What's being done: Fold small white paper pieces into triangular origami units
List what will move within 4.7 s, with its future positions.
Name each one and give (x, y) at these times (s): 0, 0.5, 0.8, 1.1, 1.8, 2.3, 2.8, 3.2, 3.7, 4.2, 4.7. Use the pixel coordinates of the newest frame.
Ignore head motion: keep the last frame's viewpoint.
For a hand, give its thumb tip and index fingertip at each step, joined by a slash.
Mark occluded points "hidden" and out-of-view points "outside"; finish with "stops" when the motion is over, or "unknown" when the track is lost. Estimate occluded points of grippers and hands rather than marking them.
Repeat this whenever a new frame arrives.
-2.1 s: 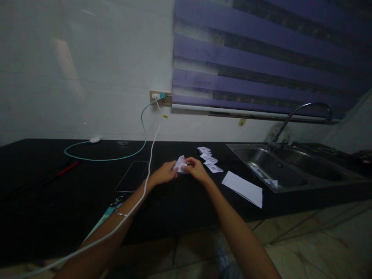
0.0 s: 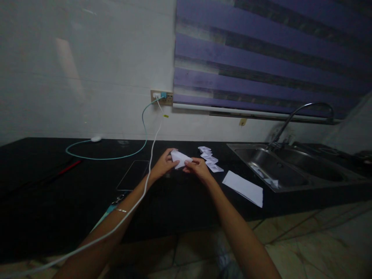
folded white paper: (181, 160) (180, 165) (180, 166) (181, 170) (180, 170) (181, 168) (179, 165) (179, 165) (179, 169) (181, 168) (180, 165)
left hand: (181, 161)/(177, 152) (179, 167)/(181, 159) (179, 167)/(179, 163) (181, 170)/(179, 169) (179, 168)/(177, 170) (179, 168)/(181, 167) (175, 166)/(177, 165) (175, 158)/(177, 165) (181, 171)/(178, 179) (183, 170)/(177, 180) (176, 167)/(173, 177)
right hand: (186, 162)/(185, 162) (184, 167)/(183, 166) (185, 168)/(182, 165) (182, 172)/(181, 170) (184, 169)/(182, 169) (185, 167)/(184, 166) (186, 167)/(182, 163) (188, 168)/(181, 164) (187, 168)/(181, 162) (182, 167)/(182, 166) (187, 162)/(185, 165)

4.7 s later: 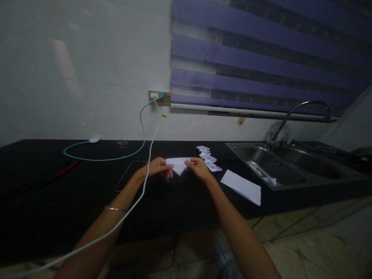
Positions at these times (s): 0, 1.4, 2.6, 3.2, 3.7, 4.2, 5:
folded white paper: (178, 165) (180, 158) (180, 153) (180, 153) (181, 154) (179, 155) (179, 157)
left hand: (175, 167)/(172, 177) (177, 161)/(177, 165) (177, 158)/(178, 157) (176, 156)/(177, 155) (176, 156)/(178, 157) (180, 159)/(180, 162) (177, 158)/(180, 165)
right hand: (186, 162)/(183, 164) (186, 160)/(183, 161) (188, 157)/(187, 158) (188, 156)/(192, 155) (189, 155)/(194, 154) (187, 156)/(189, 156) (187, 158)/(184, 157)

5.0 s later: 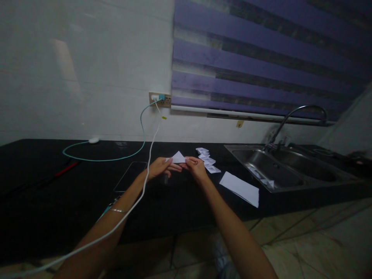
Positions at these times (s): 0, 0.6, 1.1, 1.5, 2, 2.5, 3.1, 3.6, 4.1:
folded white paper: (178, 158) (175, 157) (173, 163) (175, 166) (172, 162) (173, 158) (177, 155) (171, 157) (179, 165)
left hand: (176, 160)/(179, 166) (173, 152)/(176, 157) (173, 157)/(171, 167) (176, 163)/(173, 172) (175, 162)/(173, 171) (176, 157)/(175, 166) (180, 157)/(179, 161) (173, 154)/(174, 157) (179, 163)/(184, 168)
right hand: (186, 159)/(184, 158) (185, 158)/(181, 158) (182, 169)/(179, 168) (181, 173)/(179, 173) (182, 166)/(182, 164) (182, 162)/(179, 161) (183, 160)/(182, 162) (178, 162)/(175, 162) (183, 160)/(182, 164)

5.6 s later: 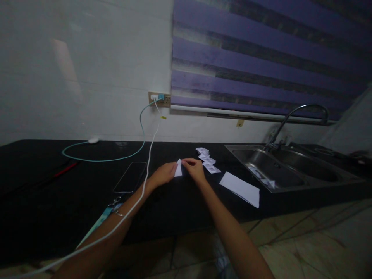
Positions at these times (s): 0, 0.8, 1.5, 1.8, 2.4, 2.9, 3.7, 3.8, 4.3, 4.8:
folded white paper: (178, 168) (180, 170) (177, 167) (179, 166) (174, 162) (172, 162) (178, 163) (177, 163) (179, 167) (179, 167)
left hand: (178, 165)/(179, 170) (180, 166)/(182, 171) (178, 166)/(176, 168) (178, 163)/(176, 163) (180, 161)/(181, 167) (175, 157)/(180, 162) (182, 162)/(183, 166) (182, 163)/(182, 167) (182, 166)/(183, 174) (180, 163)/(181, 175)
right hand: (183, 162)/(182, 161) (184, 161)/(181, 161) (178, 165)/(181, 156) (184, 162)/(182, 161) (182, 163)/(179, 159) (176, 168)/(176, 160) (182, 163)/(179, 161) stops

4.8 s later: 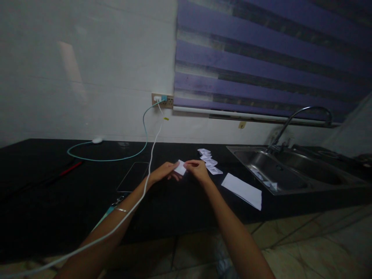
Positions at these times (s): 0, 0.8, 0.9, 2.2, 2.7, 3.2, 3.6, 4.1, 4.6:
left hand: (182, 164)/(183, 175) (179, 161)/(176, 174) (178, 160)/(176, 175) (180, 163)/(178, 171) (183, 173)/(181, 180) (182, 167)/(182, 176) (183, 167)/(183, 175) (180, 170)/(182, 164) (180, 169)/(177, 167)
right hand: (185, 165)/(184, 165) (180, 169)/(182, 172) (181, 167)/(182, 172) (184, 165)/(185, 164) (185, 165)/(184, 162) (184, 164)/(187, 162) (185, 164)/(188, 162) (185, 164)/(186, 164) (183, 167)/(186, 165)

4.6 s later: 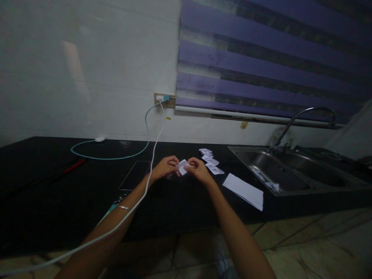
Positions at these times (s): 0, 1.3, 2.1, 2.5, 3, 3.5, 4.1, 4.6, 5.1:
folded white paper: (183, 167) (181, 162) (182, 163) (182, 164) (181, 162) (183, 161) stops
left hand: (181, 168)/(179, 166) (183, 163)/(186, 171) (183, 165)/(182, 174) (183, 166)/(182, 173) (182, 164)/(180, 170) (181, 161)/(182, 162) (181, 159)/(182, 162) (181, 158)/(183, 157) (181, 159)/(180, 157)

